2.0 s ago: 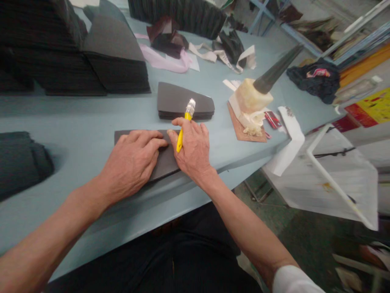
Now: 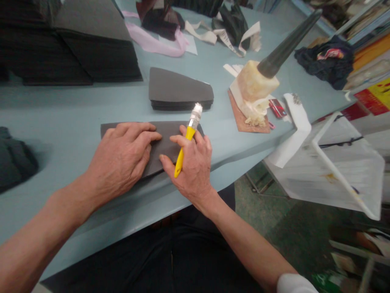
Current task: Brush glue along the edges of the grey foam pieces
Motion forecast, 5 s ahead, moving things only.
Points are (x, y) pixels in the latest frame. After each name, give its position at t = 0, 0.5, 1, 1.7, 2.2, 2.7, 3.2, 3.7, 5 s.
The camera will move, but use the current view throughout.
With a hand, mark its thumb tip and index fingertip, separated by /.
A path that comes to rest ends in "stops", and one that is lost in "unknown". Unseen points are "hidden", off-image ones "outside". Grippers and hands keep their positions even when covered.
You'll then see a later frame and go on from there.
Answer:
yellow-handled glue brush: (188, 138) (232, 137) (195, 141) (229, 136) (203, 122) (197, 118) stops
left hand: (150, 145)/(159, 139) (150, 145)/(161, 140) (150, 145)/(158, 138) (150, 145)/(158, 139) (154, 146)/(158, 138) (186, 168)/(190, 145) (184, 176)/(193, 146) (192, 178)/(202, 157) (149, 171)/(140, 137)
right hand: (162, 155)/(171, 140) (213, 144)/(218, 134) (162, 162)/(178, 142) (208, 146)/(215, 136) (193, 136)/(190, 128) (190, 135)/(187, 128) (191, 135)/(186, 128) (190, 137)/(187, 131) (188, 138)/(187, 131)

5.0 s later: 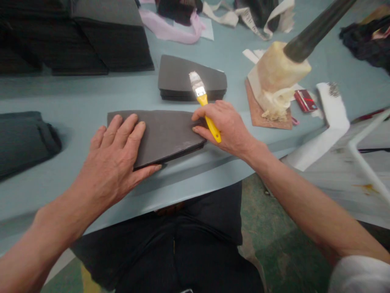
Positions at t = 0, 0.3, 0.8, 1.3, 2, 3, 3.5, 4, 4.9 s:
yellow-handled glue brush: (205, 106) (206, 107) (209, 116) (201, 118) (227, 114) (230, 140) (157, 160) (52, 174) (75, 183)
dark grey tapered sheet with maroon underside: (21, 142) (21, 142) (21, 142) (21, 142) (21, 142) outside outside outside (3, 209)
left hand: (154, 159)/(146, 124) (151, 157)/(146, 124) (153, 165)/(144, 129) (158, 169)/(148, 130) (161, 178)/(139, 128) outside outside (18, 196)/(49, 192) (39, 191)/(29, 184)
right hand: (195, 128)/(194, 121) (196, 128)/(195, 124) (197, 134)/(197, 128) (188, 129)/(188, 127) (203, 128)/(207, 119) (205, 153)/(215, 143) (124, 178)/(134, 168) outside/(21, 192) (68, 187)/(55, 203)

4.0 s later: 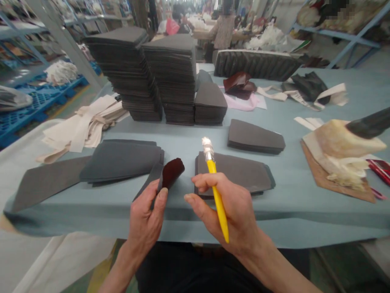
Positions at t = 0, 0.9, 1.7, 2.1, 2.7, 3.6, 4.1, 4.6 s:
yellow-handled glue brush: (215, 186) (203, 192) (204, 206) (213, 209) (219, 212) (233, 219) (268, 211) (304, 182)
dark grey tapered sheet with maroon underside: (161, 177) (166, 194) (171, 195) (172, 199) (176, 200) (178, 221) (201, 214) (221, 185)
left hand: (165, 189)/(169, 192) (152, 189)/(143, 182) (153, 182)/(149, 180) (140, 197)/(127, 197) (157, 203)/(151, 209) (156, 222)/(152, 216) unknown
right hand: (189, 195)/(197, 190) (195, 193)/(192, 202) (196, 208)/(194, 219) (203, 210)/(202, 221) (211, 212)/(209, 222) (223, 220)/(221, 230) (250, 213)/(252, 223) (278, 184)/(287, 190)

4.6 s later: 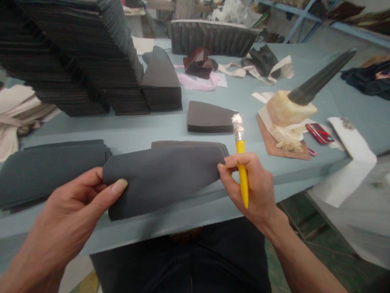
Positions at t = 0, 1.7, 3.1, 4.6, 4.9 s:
yellow-handled glue brush: (241, 159) (265, 138) (248, 144) (243, 148) (243, 148)
dark grey tapered sheet with maroon underside: (165, 179) (178, 149) (192, 163) (188, 162) (188, 162)
right hand: (222, 165)/(227, 170) (235, 142)/(247, 144) (229, 154)/(240, 153) (227, 155)/(233, 155) (227, 155)/(232, 154)

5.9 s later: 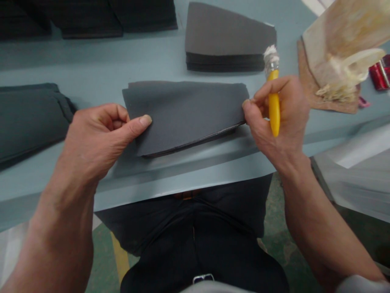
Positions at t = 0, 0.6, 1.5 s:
yellow-handled glue brush: (273, 90) (266, 98) (258, 101)
left hand: (150, 120)/(131, 134) (144, 114)/(124, 137) unknown
right hand: (247, 102)/(257, 100) (243, 102)/(247, 106) (238, 106)/(237, 114)

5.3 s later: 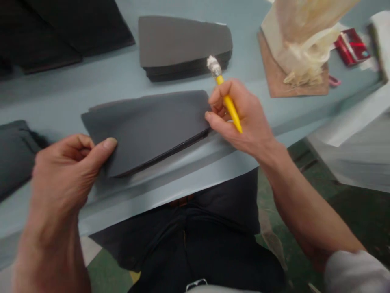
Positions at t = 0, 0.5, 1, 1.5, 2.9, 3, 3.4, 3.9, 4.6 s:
yellow-handled glue brush: (224, 93) (222, 97) (226, 95) (236, 85) (182, 110) (181, 111) (181, 110) (182, 111) (183, 104)
dark grey tapered sheet with maroon underside: (149, 132) (158, 130) (156, 132) (156, 133) (148, 140) (147, 139) (149, 133) stops
left hand: (114, 144)/(97, 159) (116, 144)/(97, 159) (116, 144)/(99, 159) (110, 143)/(99, 163) (94, 134)/(96, 146) (87, 131)/(86, 139) (123, 141)/(126, 129) (134, 138)/(135, 124) (124, 147)/(136, 131)
right hand: (206, 119)/(213, 109) (202, 123)/(211, 110) (205, 120)/(213, 105) (212, 107)/(217, 97) (170, 126)/(165, 122) stops

